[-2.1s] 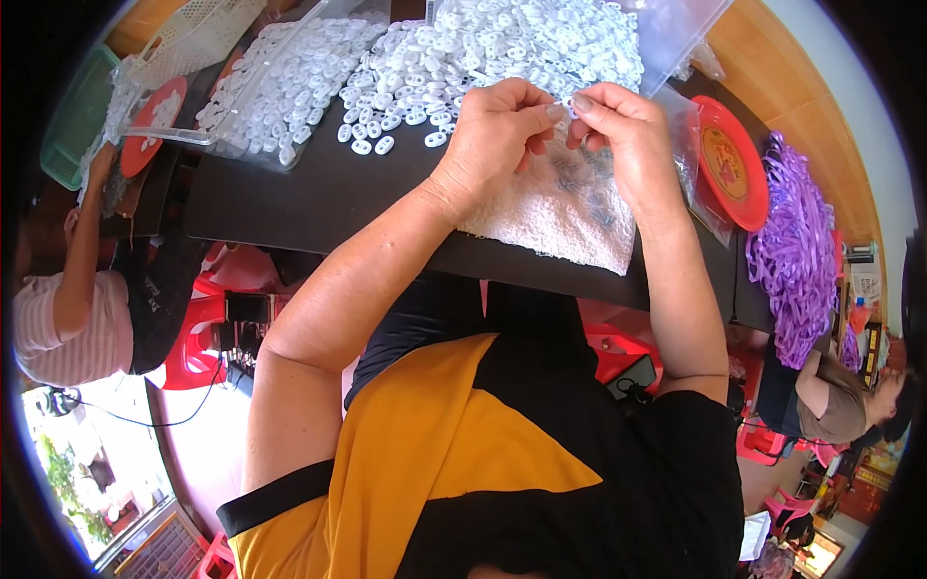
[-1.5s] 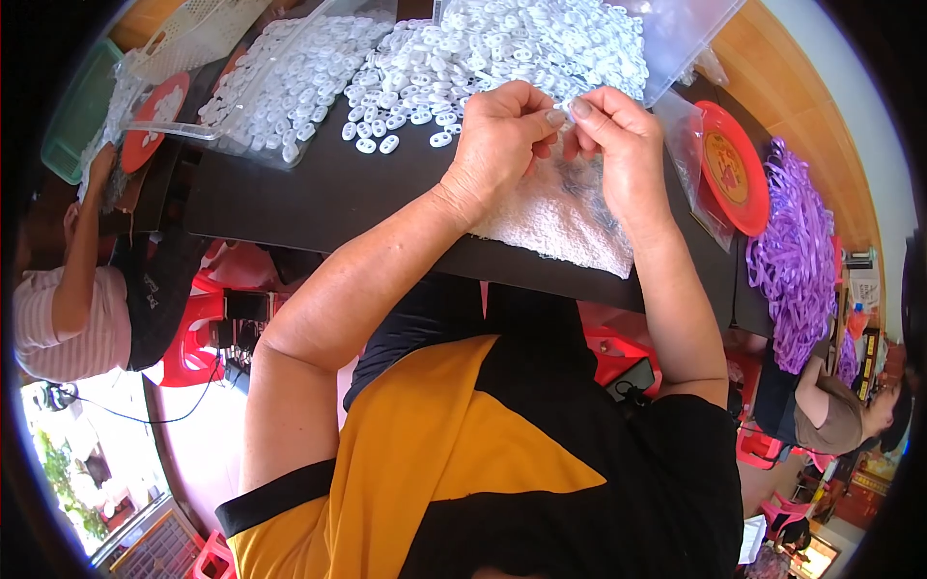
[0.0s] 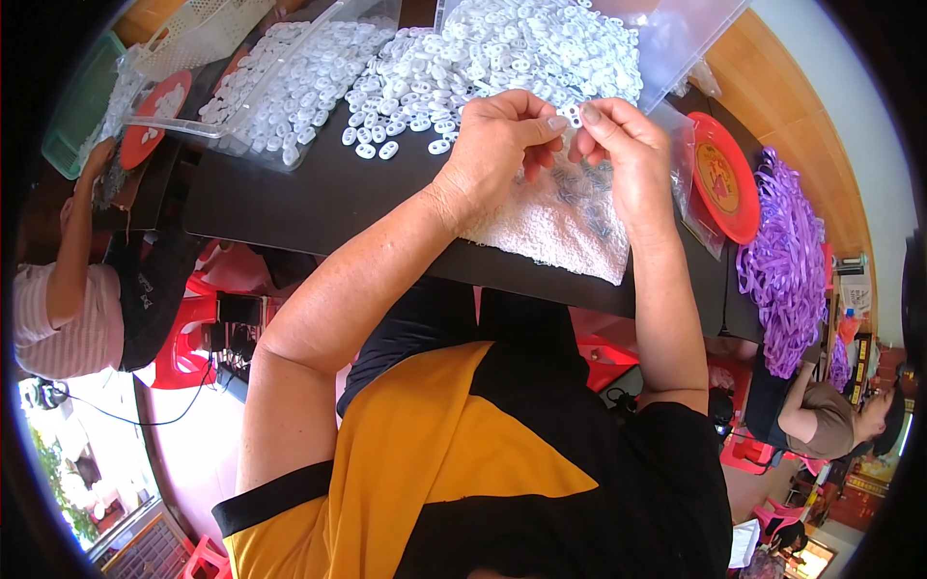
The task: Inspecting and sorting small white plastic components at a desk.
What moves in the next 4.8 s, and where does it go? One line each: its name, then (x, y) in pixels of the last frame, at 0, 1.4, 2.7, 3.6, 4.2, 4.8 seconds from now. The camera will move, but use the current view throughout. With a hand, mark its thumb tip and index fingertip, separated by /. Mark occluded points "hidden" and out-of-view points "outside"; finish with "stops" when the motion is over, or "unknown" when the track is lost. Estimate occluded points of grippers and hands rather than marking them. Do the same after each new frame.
white oval plastic piece: (571, 116) (642, 197) (601, 175) hidden hidden hidden
left hand: (561, 121)/(556, 127) (563, 140)/(561, 145) (589, 187)/(598, 167) (505, 174)/(497, 165) (519, 168)/(515, 161) (537, 156)/(531, 147)
right hand: (590, 110)/(577, 117) (649, 202)/(654, 202) (615, 170)/(600, 175) outside/(733, 533) (590, 185)/(593, 188) (556, 139)/(552, 152)

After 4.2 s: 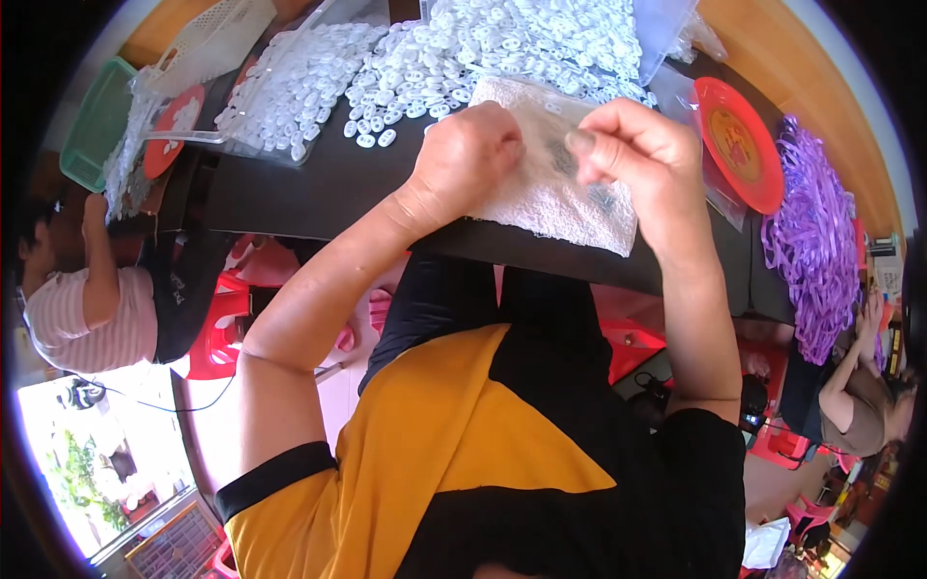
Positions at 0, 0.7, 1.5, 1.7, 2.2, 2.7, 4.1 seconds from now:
left hand: (513, 143)/(509, 137) (524, 129)/(518, 121) (523, 104)/(522, 114) (545, 91)/(547, 105) (551, 114)/(549, 103) (548, 83)/(543, 76) (544, 107)/(542, 112)
right hand: (571, 150)/(576, 152) (539, 110)/(539, 123) (565, 116)/(555, 106) (569, 104)/(558, 86) (594, 83)/(589, 77) (583, 83)/(580, 82) (564, 105)/(561, 102)

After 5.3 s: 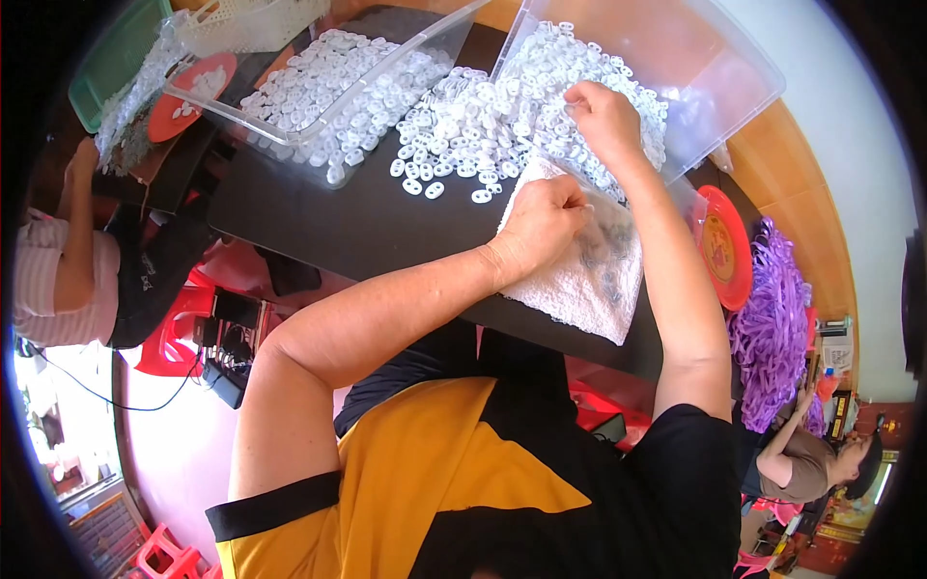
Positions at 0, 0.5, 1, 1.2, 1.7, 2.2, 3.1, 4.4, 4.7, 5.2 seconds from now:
white oval plastic piece: hidden hidden (600, 155) (558, 196) (586, 185) (612, 177) (593, 181) (602, 193) (598, 197) (596, 198)
left hand: (582, 215)/(574, 215) (583, 217)/(576, 212) (564, 167)/(563, 172) (543, 137)/(548, 140) (549, 142)/(556, 150) (584, 181)/(580, 185) (584, 185)/(577, 189) (606, 193)/(600, 187) (607, 207)/(600, 192) (608, 205)/(592, 194)
right hand: (567, 109)/(567, 102) (566, 134)/(565, 122) (599, 157)/(601, 148) (567, 199)/(557, 188) (540, 200)/(534, 191) (619, 172)/(611, 168) (601, 179)/(595, 177) (619, 182)/(602, 199) (613, 186)/(596, 210) (614, 189)/(597, 215)

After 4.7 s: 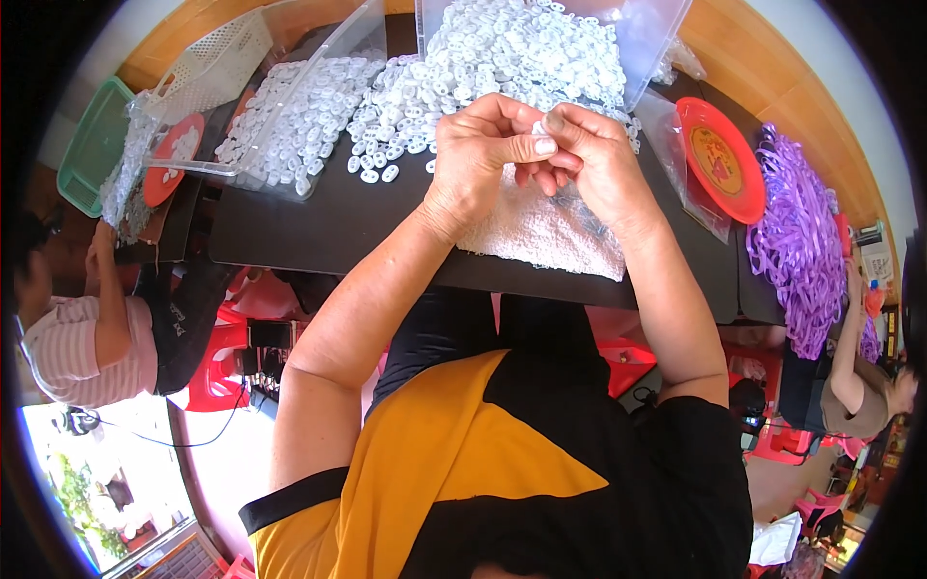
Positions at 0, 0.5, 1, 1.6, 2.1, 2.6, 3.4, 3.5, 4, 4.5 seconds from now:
small translucent plastic shell: hidden hidden hidden hidden hidden hidden (541, 108) (557, 116) (549, 125) (535, 128)
left hand: (551, 137)/(543, 125) (549, 134)/(532, 129) (306, 30)/(301, 17) (530, 179)/(532, 168) (514, 134)/(522, 141) (511, 108)/(504, 106) (535, 105)/(530, 111) (548, 115)/(545, 123) (542, 140)/(538, 119) (533, 138)/(530, 135)
right hand: (550, 114)/(544, 144) (548, 115)/(543, 148) (563, 101)/(551, 124) (579, 94)/(571, 120) (540, 141)/(530, 124) (562, 118)/(560, 118) (573, 106)/(571, 108) (574, 103)/(570, 105) (562, 112)/(556, 107) (549, 124)/(541, 116)

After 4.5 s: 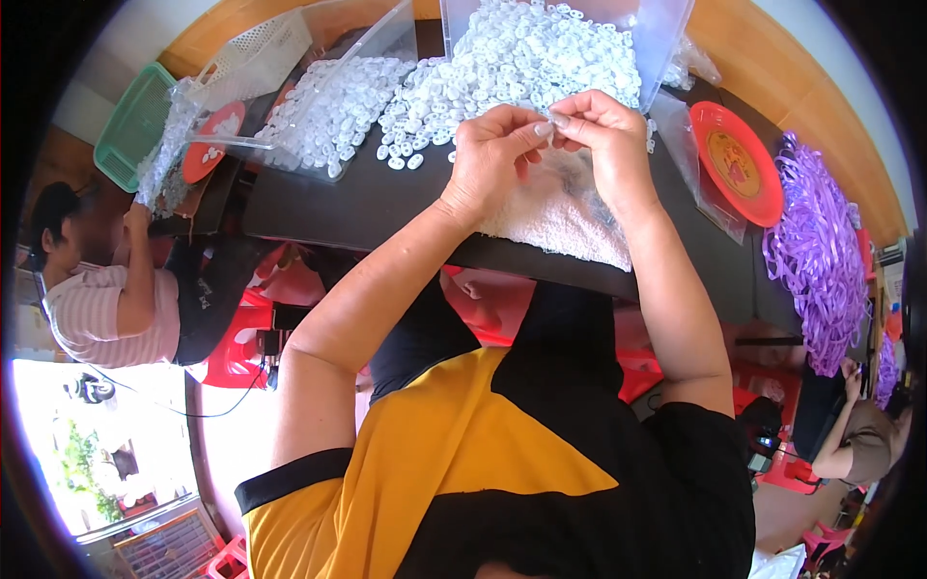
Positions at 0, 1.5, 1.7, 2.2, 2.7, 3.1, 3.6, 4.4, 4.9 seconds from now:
small translucent plastic shell: (549, 122) (546, 124) (542, 126) (538, 136) stops
left hand: (547, 131)/(545, 128) (539, 122)/(541, 128) (538, 129)/(538, 133) (535, 139)/(535, 144) (533, 139)/(533, 145) stops
right hand: (562, 118)/(555, 111) (561, 123)/(556, 120) (559, 128)/(557, 123) (549, 137)/(546, 133) (555, 143)/(546, 134) (556, 142)/(550, 135) (538, 139)/(543, 143) (547, 137)/(547, 135) (547, 143)/(543, 140)

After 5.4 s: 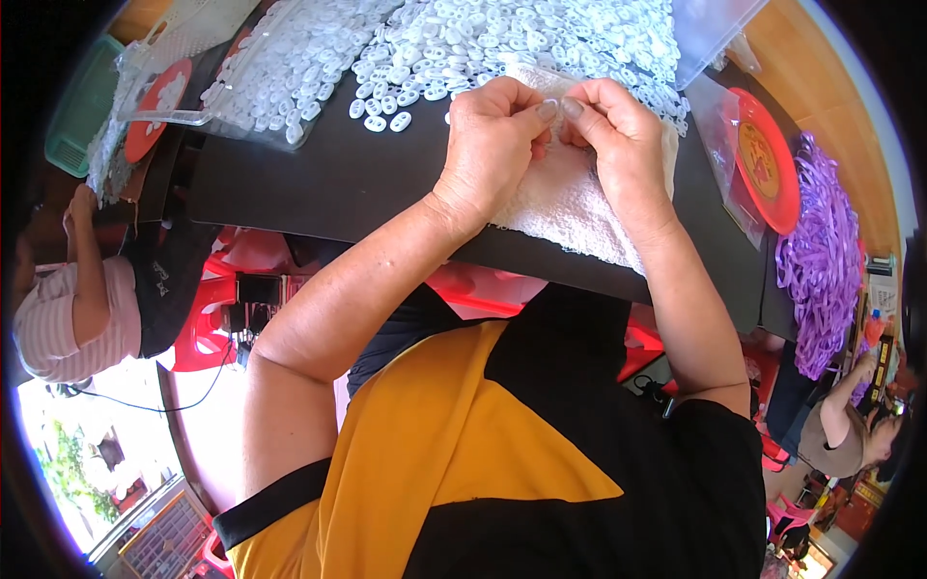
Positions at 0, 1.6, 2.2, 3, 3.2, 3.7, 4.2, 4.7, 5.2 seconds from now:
white oval plastic piece: hidden (539, 37) (595, 75) (576, 86) (565, 88) (573, 87) (577, 114) (574, 129) (567, 128)
left hand: (552, 108)/(548, 116) (560, 112)/(555, 121) (551, 94)/(551, 106) (554, 92)/(555, 102) (554, 95)/(552, 106) (559, 96)/(559, 104) (598, 136)/(594, 104) (597, 151)/(585, 130) (585, 142)/(567, 125)
right hand: (567, 106)/(565, 108) (537, 41)/(545, 31) (604, 72)/(596, 68) (584, 82)/(578, 76) (573, 89)/(567, 81) (590, 86)/(578, 96) (595, 100)/(581, 122) (593, 114)/(583, 144) (587, 115)/(584, 146)

